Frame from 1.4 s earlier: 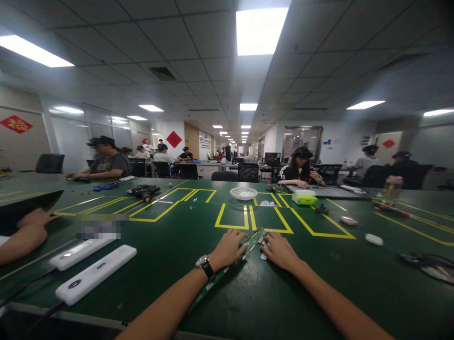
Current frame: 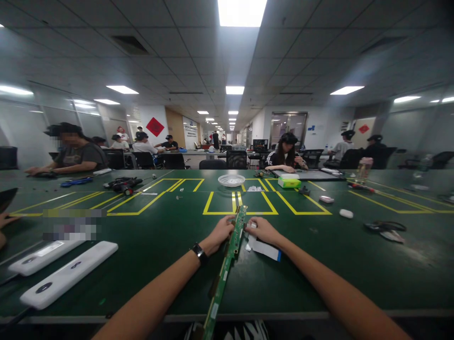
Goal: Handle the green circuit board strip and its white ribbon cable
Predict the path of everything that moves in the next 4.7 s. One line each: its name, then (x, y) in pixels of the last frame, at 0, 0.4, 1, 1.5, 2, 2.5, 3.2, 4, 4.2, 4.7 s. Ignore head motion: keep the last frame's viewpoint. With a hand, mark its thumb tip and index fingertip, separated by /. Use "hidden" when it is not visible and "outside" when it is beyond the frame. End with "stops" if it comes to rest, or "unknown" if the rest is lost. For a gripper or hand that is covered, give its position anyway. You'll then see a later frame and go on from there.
green circuit board strip: (229, 255) (221, 255) (222, 253) (224, 254) (225, 254) (224, 251) (235, 240) (239, 229) (240, 226) (234, 233)
white ribbon cable: (260, 247) (254, 253) (252, 256) (255, 254) (256, 255) (255, 253) (263, 240) (260, 228) (260, 227) (255, 231)
left hand: (236, 230)/(239, 218) (234, 217)/(234, 217) (232, 215)/(232, 215) (233, 216)/(234, 216) (236, 220)/(236, 217) (235, 217)/(238, 215) (220, 209)/(224, 210) (216, 210)/(218, 210) (220, 213)/(222, 213) (221, 216)/(225, 216)
right hand: (247, 228)/(250, 229) (239, 231)/(244, 236) (237, 231)/(243, 238) (237, 230)/(242, 238) (238, 232)/(241, 240) (240, 228)/(240, 235) (255, 226)/(253, 229) (259, 221)/(255, 221) (261, 221)/(257, 221) (254, 224)/(249, 223)

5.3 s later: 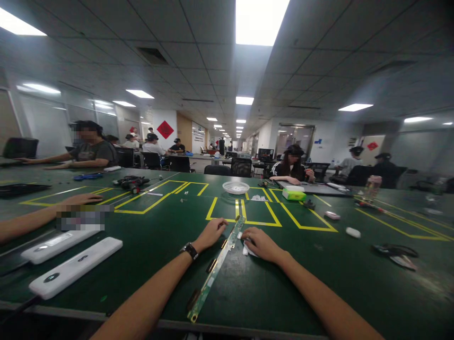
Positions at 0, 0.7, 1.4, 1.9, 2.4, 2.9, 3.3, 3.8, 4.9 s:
green circuit board strip: (222, 257) (221, 260) (225, 251) (233, 240) (223, 253) (235, 246) (219, 252) (217, 256) (222, 256)
white ribbon cable: (247, 250) (244, 255) (248, 249) (255, 241) (243, 257) (253, 243) (243, 258) (252, 247) (247, 265)
left hand: (226, 226)/(228, 227) (228, 230)/(230, 230) (226, 228)/(230, 225) (227, 229)/(231, 226) (226, 226)/(228, 225) (230, 230)/(232, 225) (230, 230)/(230, 227) (232, 240)/(233, 230) (236, 223)/(235, 223)
right hand: (247, 242)/(240, 240) (244, 247)/(237, 244) (249, 242)/(243, 240) (256, 235)/(252, 233) (244, 249)/(235, 246) (256, 236)/(251, 235) (243, 250)/(234, 247) (253, 239)/(247, 237) (239, 239)/(241, 246)

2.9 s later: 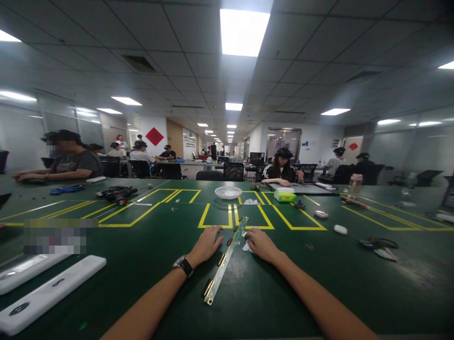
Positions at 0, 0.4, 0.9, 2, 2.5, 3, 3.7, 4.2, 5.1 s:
green circuit board strip: (229, 252) (213, 260) (211, 264) (215, 264) (217, 265) (216, 265) (216, 266) (217, 266) (222, 266)
white ribbon cable: (247, 247) (237, 264) (245, 252) (241, 271) (241, 269) (243, 270) (243, 271) (250, 268) (252, 271)
left hand: (223, 237)/(224, 231) (223, 236)/(223, 233) (225, 246)/(227, 236) (228, 229)/(227, 229) (232, 232)/(231, 231) (231, 231)/(230, 231) (230, 231)/(230, 230) (232, 234)/(234, 231) (231, 235)/(237, 239)
right hand: (250, 240)/(245, 239) (236, 256)/(227, 253) (247, 244)/(241, 242) (232, 245)/(234, 252) (233, 241)/(237, 251) (233, 242)/(237, 252) (234, 242)/(237, 252) (234, 244)/(238, 251) (238, 244)/(236, 250)

